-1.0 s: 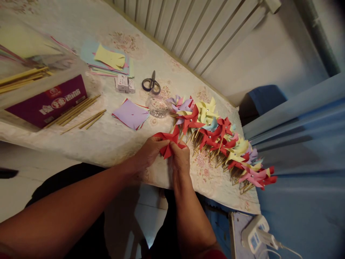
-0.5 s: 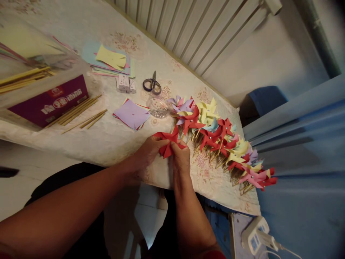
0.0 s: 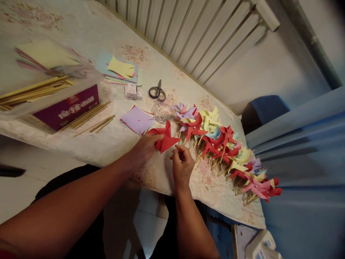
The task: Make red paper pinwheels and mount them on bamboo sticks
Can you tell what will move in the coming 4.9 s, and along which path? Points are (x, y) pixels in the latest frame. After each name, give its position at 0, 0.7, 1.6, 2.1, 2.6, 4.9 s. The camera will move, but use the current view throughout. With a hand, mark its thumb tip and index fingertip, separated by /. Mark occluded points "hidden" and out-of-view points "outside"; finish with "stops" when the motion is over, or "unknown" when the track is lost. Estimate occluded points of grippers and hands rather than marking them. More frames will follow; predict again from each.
red paper pinwheel: (165, 137) (169, 140) (170, 142) (171, 142) (172, 146) (148, 129)
left hand: (165, 136)/(163, 137) (171, 141)/(166, 145) (172, 144)/(169, 147) (171, 143)/(171, 143) (172, 147)/(171, 148) (149, 129)/(149, 133)
right hand: (176, 150)/(175, 146) (170, 147)/(168, 149) (172, 146)/(172, 151) (179, 145)/(180, 145) (174, 148)/(174, 152) (164, 106)/(160, 107)

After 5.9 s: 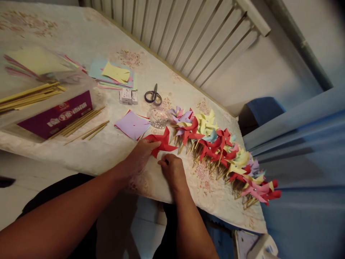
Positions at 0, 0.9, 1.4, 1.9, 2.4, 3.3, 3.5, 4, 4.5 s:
red paper pinwheel: (156, 140) (163, 141) (162, 142) (168, 147) stops
right hand: (161, 161)/(161, 164) (168, 161)/(165, 162) (168, 163)/(164, 164) (176, 152)/(173, 154) (171, 150)/(169, 154) stops

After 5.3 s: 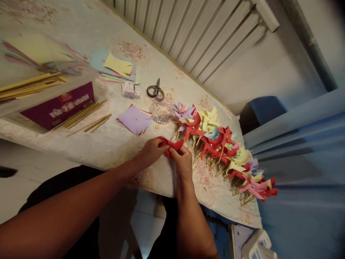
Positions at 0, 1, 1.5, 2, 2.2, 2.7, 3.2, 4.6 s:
right hand: (169, 148)/(169, 149) (169, 150)/(168, 149) (168, 150)/(168, 148) (168, 150)/(167, 149) (168, 150)/(168, 149) (170, 151)/(169, 149) (177, 146)/(176, 151) (174, 148)/(174, 152)

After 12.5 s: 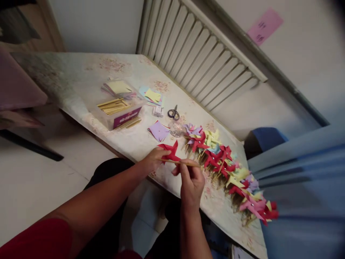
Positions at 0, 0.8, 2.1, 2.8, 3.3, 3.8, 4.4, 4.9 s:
red paper pinwheel: (170, 153) (192, 210) (196, 235) (194, 231) (187, 213) (180, 200) (181, 205) (181, 204)
bamboo stick: (181, 163) (247, 245) (244, 226) (241, 225) (249, 236) (222, 231) (211, 227) (217, 231)
left hand: (175, 148)/(175, 152) (195, 215)/(191, 206) (198, 235)/(194, 234) (196, 234)/(193, 228) (190, 215)/(184, 212) (184, 200)/(184, 196) (187, 204)/(183, 206) (186, 204)/(182, 204)
right hand: (182, 163)/(180, 162) (272, 257)/(258, 246) (248, 223)/(238, 225) (242, 221)/(235, 228) (274, 242)/(263, 241) (235, 235)/(229, 232) (219, 229)/(215, 226) (229, 235)/(224, 231)

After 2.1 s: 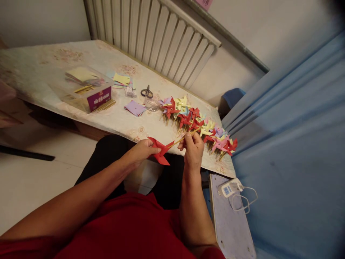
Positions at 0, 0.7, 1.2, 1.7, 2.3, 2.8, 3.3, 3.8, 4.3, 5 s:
red paper pinwheel: (161, 151) (161, 151) (157, 146) (153, 142) (152, 143) (152, 143) (156, 144) stops
bamboo stick: (187, 136) (185, 136) (188, 138) (179, 147) (173, 148) (176, 148) (180, 145) (179, 145) (180, 143) (180, 142)
left hand: (163, 151)/(160, 151) (162, 151)/(161, 151) (159, 147)/(156, 147) (156, 142)/(155, 139) (157, 142)/(154, 142) (157, 142)/(153, 142) (160, 144)/(159, 145) (160, 144)/(160, 145) (162, 143)/(160, 143) (161, 142)/(162, 140)
right hand: (187, 132)/(185, 138) (183, 132)/(183, 140) (198, 134)/(196, 139) (184, 144)/(184, 147) (177, 146)/(177, 148) (182, 146)/(182, 148) (186, 145)/(187, 146) (185, 143)/(185, 145) (186, 141)/(186, 143) (185, 140)/(186, 142)

